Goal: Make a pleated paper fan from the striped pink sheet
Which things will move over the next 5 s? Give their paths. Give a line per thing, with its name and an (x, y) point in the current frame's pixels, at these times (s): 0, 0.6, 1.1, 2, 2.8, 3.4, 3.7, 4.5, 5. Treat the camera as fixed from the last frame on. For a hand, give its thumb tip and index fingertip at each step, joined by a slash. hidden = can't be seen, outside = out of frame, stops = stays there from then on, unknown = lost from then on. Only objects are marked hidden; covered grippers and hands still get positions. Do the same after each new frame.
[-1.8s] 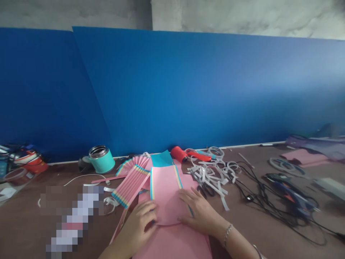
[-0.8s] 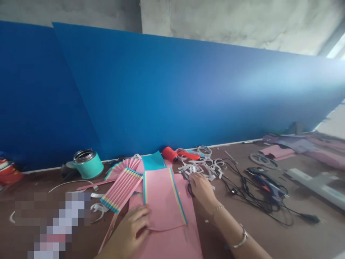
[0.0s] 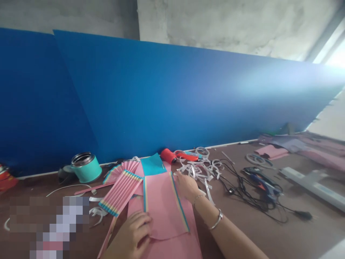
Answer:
white marker pen: hidden (177, 189) (170, 197) (168, 205) (164, 218) (162, 220) (163, 219) (164, 215) (163, 217)
left hand: (144, 235)/(151, 236) (146, 234)/(154, 230) (150, 241)/(150, 218) (146, 240)/(150, 214) (142, 239)/(150, 215) stops
right hand: (177, 176)/(177, 176) (177, 181)/(173, 177) (159, 191)/(157, 201) (156, 205)/(161, 214) (151, 224)/(153, 230) (150, 229)/(151, 236) (152, 225)/(153, 233) (151, 221)/(155, 226) (151, 223)/(153, 229)

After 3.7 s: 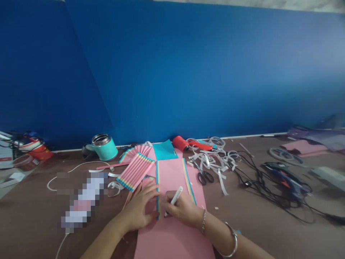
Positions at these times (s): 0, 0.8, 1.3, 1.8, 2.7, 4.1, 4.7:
white marker pen: (174, 200) (175, 197) (174, 199) (174, 197) (174, 198) (175, 194) (175, 193)
right hand: (163, 204)/(165, 211) (163, 200)/(166, 205) (163, 202)/(164, 207) (163, 201)/(165, 205) (163, 202)/(165, 206) (163, 196)/(166, 201) (163, 194)/(170, 200)

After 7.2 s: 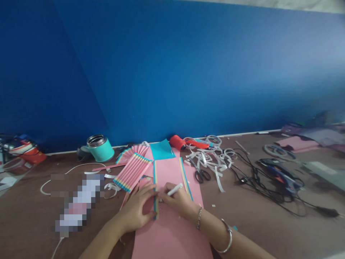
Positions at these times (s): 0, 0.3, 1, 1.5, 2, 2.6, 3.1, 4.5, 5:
right hand: (161, 194)/(163, 199) (163, 192)/(166, 197) (160, 193)/(163, 197) (162, 190)/(165, 195) (161, 190)/(164, 196) (163, 190)/(167, 195) (163, 189)/(168, 192) (165, 190)/(171, 192) (164, 191)/(167, 193)

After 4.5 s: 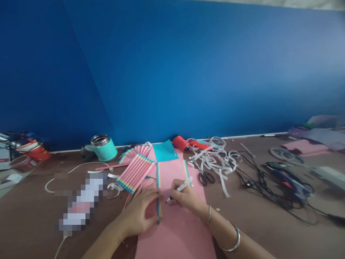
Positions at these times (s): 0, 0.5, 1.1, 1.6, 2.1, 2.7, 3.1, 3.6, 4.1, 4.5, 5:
pink sheet with striped edges: (174, 189) (174, 189) (174, 189) (176, 189) (177, 195) stops
left hand: (156, 219)/(163, 196) (154, 212)/(162, 191) (154, 213)/(162, 192) (152, 200)/(159, 189) (158, 207)/(164, 199) (160, 210)/(163, 199) stops
right hand: (168, 192)/(174, 194) (168, 193)/(170, 195) (169, 193)/(173, 195) (172, 184)/(177, 188) (171, 190)/(176, 192) (168, 194)/(173, 196) (168, 194)/(173, 195) stops

